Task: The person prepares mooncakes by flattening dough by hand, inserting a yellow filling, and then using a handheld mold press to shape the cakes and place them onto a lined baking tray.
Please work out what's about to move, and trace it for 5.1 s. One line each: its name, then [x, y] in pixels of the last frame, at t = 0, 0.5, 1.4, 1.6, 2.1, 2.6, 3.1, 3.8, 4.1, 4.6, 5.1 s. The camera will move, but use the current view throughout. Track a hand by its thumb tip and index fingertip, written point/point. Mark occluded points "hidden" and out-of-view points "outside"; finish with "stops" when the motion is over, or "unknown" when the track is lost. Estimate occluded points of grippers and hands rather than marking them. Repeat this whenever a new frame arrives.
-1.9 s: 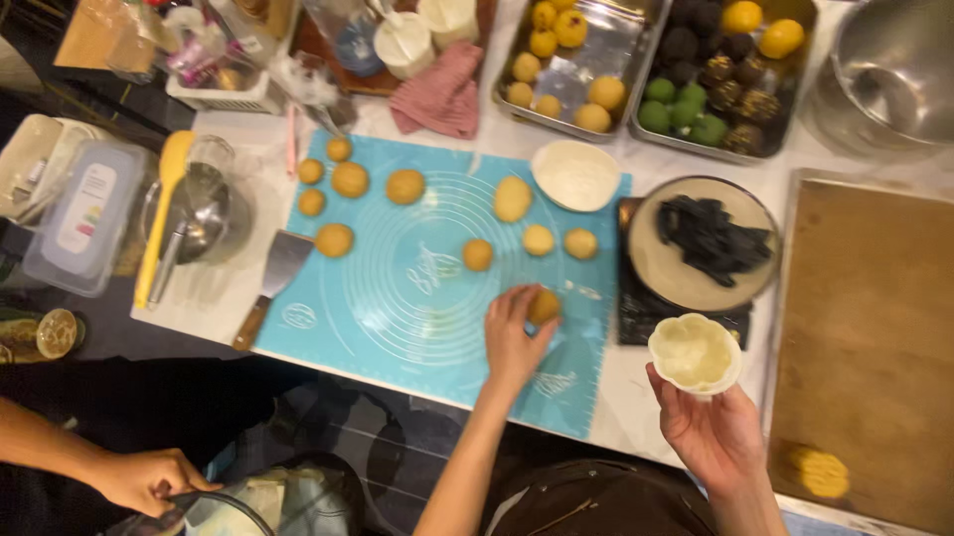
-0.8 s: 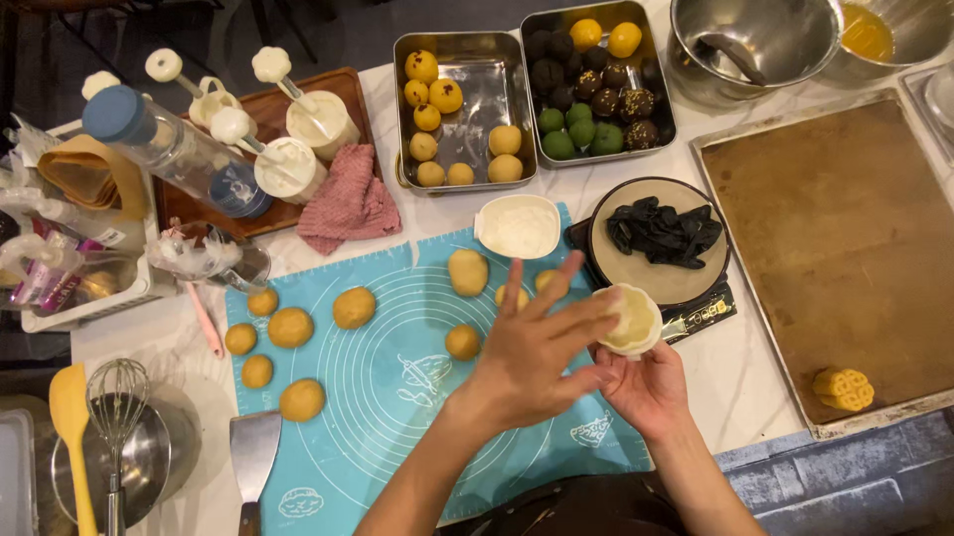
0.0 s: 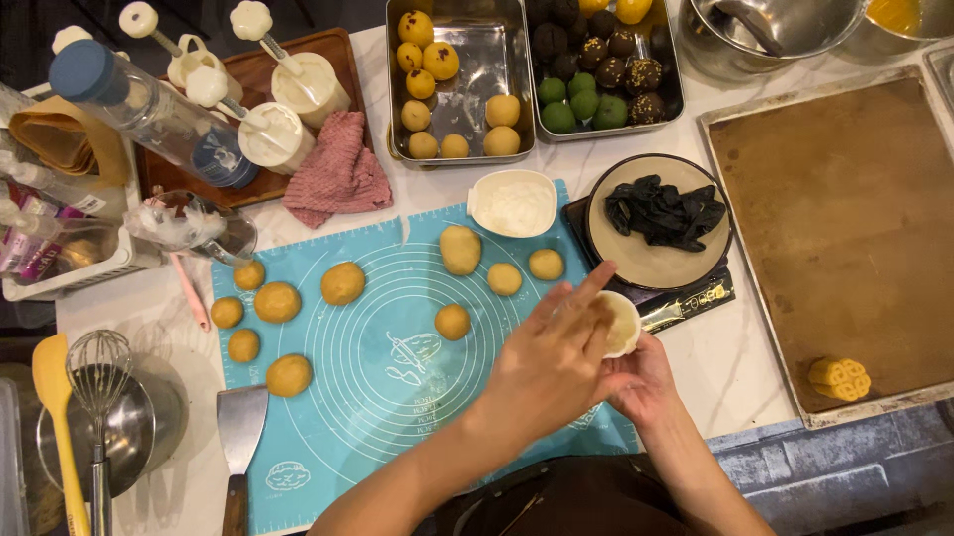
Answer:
white mooncake mold press: [616, 325] [638, 346] [683, 319] [650, 342] [700, 327] [727, 341] [715, 345] [717, 349] [713, 355] stops
golden dough ball: [553, 341] [553, 341] [553, 341] [553, 341] [563, 335] hidden hidden [567, 331] [557, 329] [540, 326] [537, 333]
left hand: [641, 389]/[609, 315] [564, 326]/[602, 281] [523, 313]/[518, 325] [524, 335]/[531, 330] [576, 332]/[558, 297] [588, 337]/[573, 296] [593, 344]/[592, 291] [568, 346]/[568, 312] [553, 323]/[567, 298] [571, 325]/[560, 310] [552, 327]/[548, 307]
right hand: [620, 319]/[594, 308] [660, 327]/[618, 316] [704, 318]/[691, 310] [643, 348]/[653, 332] [711, 326]/[707, 319] [743, 342]/[740, 332] [733, 345]/[730, 336] [733, 350]/[730, 340] [733, 358]/[731, 348] stops

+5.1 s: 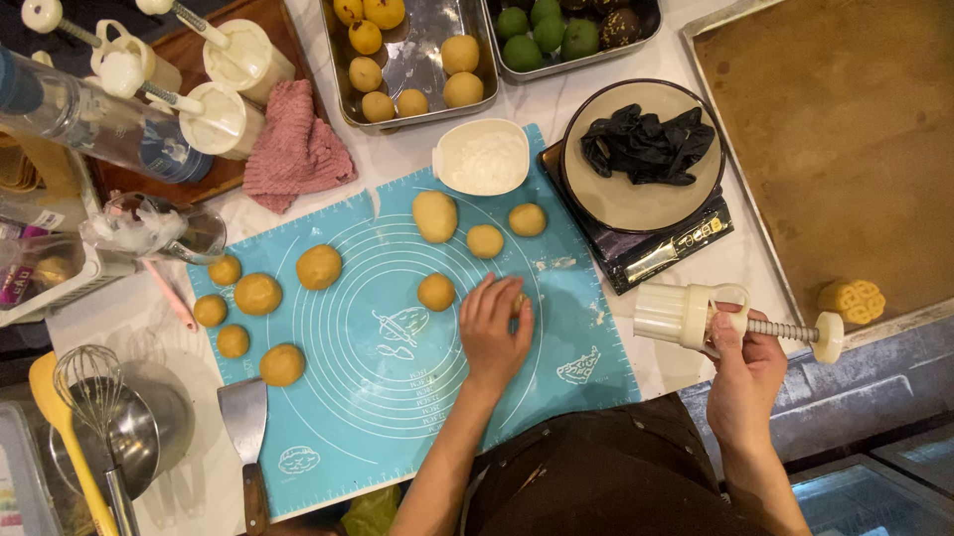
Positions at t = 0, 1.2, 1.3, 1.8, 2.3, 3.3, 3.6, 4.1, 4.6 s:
white mooncake mold press: [707, 319] [685, 330] [675, 330] [638, 332] [601, 341] [579, 339] [587, 333] [583, 339] [591, 353]
golden dough ball: [516, 304] [540, 340] [542, 345] [559, 353] [510, 365] [505, 417] [488, 430] [488, 418] [530, 388]
left hand: [527, 303]/[520, 282] [556, 360]/[539, 302] [563, 360]/[551, 308] [608, 367]/[570, 323] [556, 372]/[524, 330] [550, 434]/[527, 339] [541, 445]/[531, 360] [534, 432]/[511, 339] [556, 412]/[534, 344]
right hand: [723, 321]/[717, 306] [712, 331]/[687, 310] [701, 332]/[671, 312] [670, 337]/[647, 324] [632, 339]/[605, 333] [608, 333]/[579, 327] [612, 330]/[582, 321] [607, 337]/[578, 325] [614, 349]/[589, 340]

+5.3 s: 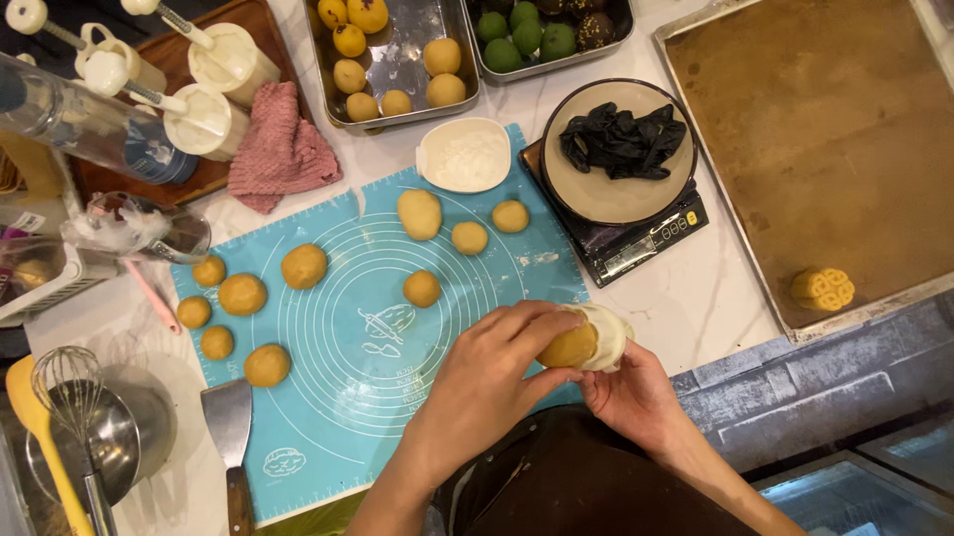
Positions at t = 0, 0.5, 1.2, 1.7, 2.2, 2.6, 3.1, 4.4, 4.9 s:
white mooncake mold press: [604, 337] [601, 344] [550, 395] [516, 429] [555, 460] [590, 488] [637, 525] [857, 284] [873, 240]
golden dough ball: [568, 342] [574, 349] hidden hidden hidden hidden hidden [859, 288] [879, 242]
left hand: [575, 378]/[573, 317] [578, 383]/[587, 339] [582, 352]/[565, 294] outside outside outside outside outside/[900, 293] outside/[935, 283]
right hand: [607, 332]/[580, 324] [601, 336]/[571, 338] [587, 320]/[554, 327] [517, 436]/[512, 463] [578, 484]/[571, 504] [610, 517]/[587, 527] [629, 523]/outside [854, 263]/[837, 278] [871, 214]/[848, 225]

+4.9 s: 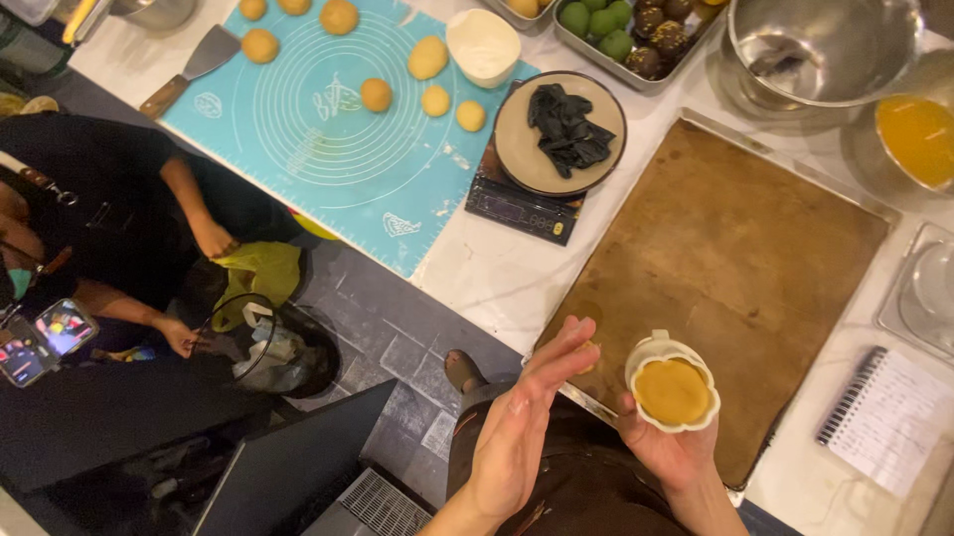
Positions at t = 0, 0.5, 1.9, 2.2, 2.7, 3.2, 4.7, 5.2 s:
white mooncake mold press: [671, 386] [638, 365] [652, 345] [653, 349] [651, 348] [609, 350] [591, 353] [582, 360]
golden dough ball: [672, 392] [640, 372] [652, 349] [653, 354] [651, 352] [606, 353] [587, 355] [574, 363]
left hand: [526, 389]/[592, 355] [452, 365]/[518, 342] [478, 303]/[471, 274] [456, 306]/[447, 277] [460, 303]/[439, 256] [511, 347]/[504, 278] [567, 428]/[522, 347] [541, 398]/[487, 319]
right hand: [696, 371]/[665, 352] [667, 345]/[637, 327] [677, 328]/[644, 317] [677, 333]/[648, 317] [674, 333]/[641, 318] [631, 343]/[607, 317] [609, 351]/[581, 333] [605, 352]/[582, 330]

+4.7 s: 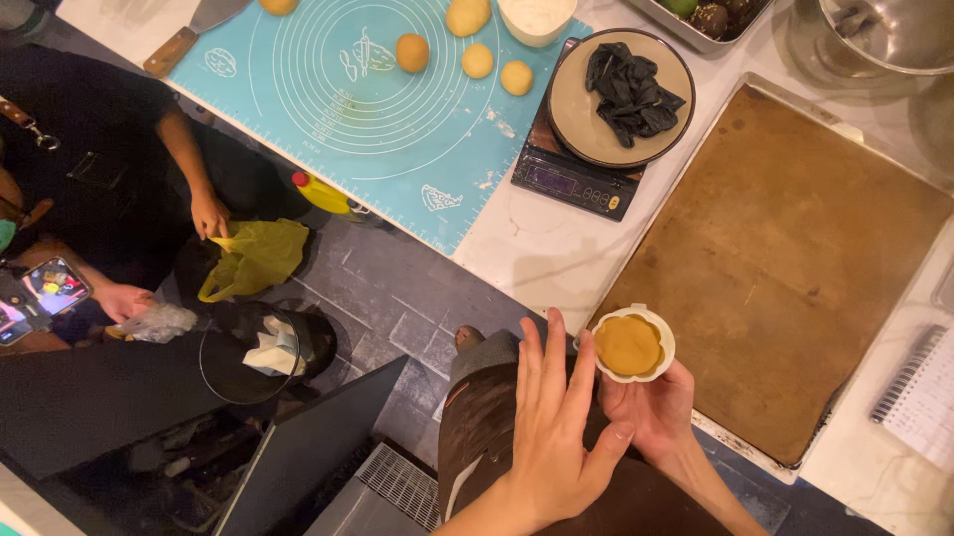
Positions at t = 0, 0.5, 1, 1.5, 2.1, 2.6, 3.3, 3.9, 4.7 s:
white mooncake mold press: [632, 344] [621, 351] [626, 336] [510, 321] [368, 314] [292, 325] [322, 345] [612, 389] [726, 403]
left hand: [625, 424]/[578, 337] [607, 393]/[550, 307] [648, 368]/[595, 265] [440, 362]/[377, 298] [199, 368]/[145, 328] [81, 377]/[30, 343] outside [613, 482]/[631, 382] [703, 431]/[675, 376]
right hand: [651, 342]/[622, 322] [647, 343]/[622, 320] [636, 338]/[584, 318] [519, 328]/[501, 340] [373, 325]/[358, 332] [292, 337]/[284, 343] [318, 350]/[303, 354] [611, 406]/[575, 368] [740, 402]/[716, 398]

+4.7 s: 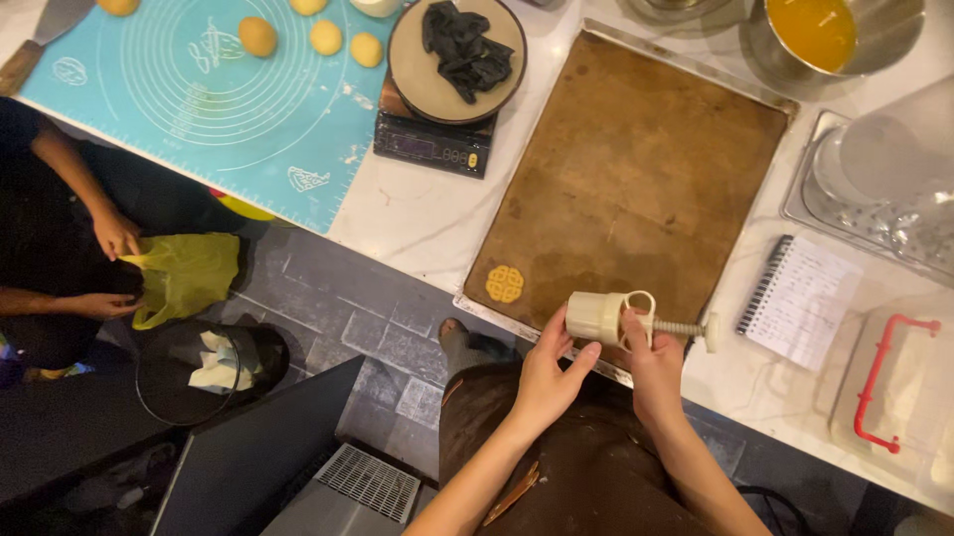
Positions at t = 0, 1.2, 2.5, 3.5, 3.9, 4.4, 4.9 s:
white mooncake mold press: [617, 320] [586, 307] [577, 306] [572, 317] [570, 315] [561, 313] [577, 313]
left hand: [593, 347]/[570, 303] [502, 321]/[511, 302] [478, 270]/[474, 261] [514, 346]/[521, 363] [527, 335]/[538, 363] [520, 332]/[532, 360] [528, 298]/[524, 311]
right hand: [632, 317]/[615, 318] [574, 287]/[583, 271] [568, 279]/[570, 276] [567, 290]/[568, 282] [567, 285]/[563, 283] [562, 283]/[557, 284] [578, 281]/[570, 281]

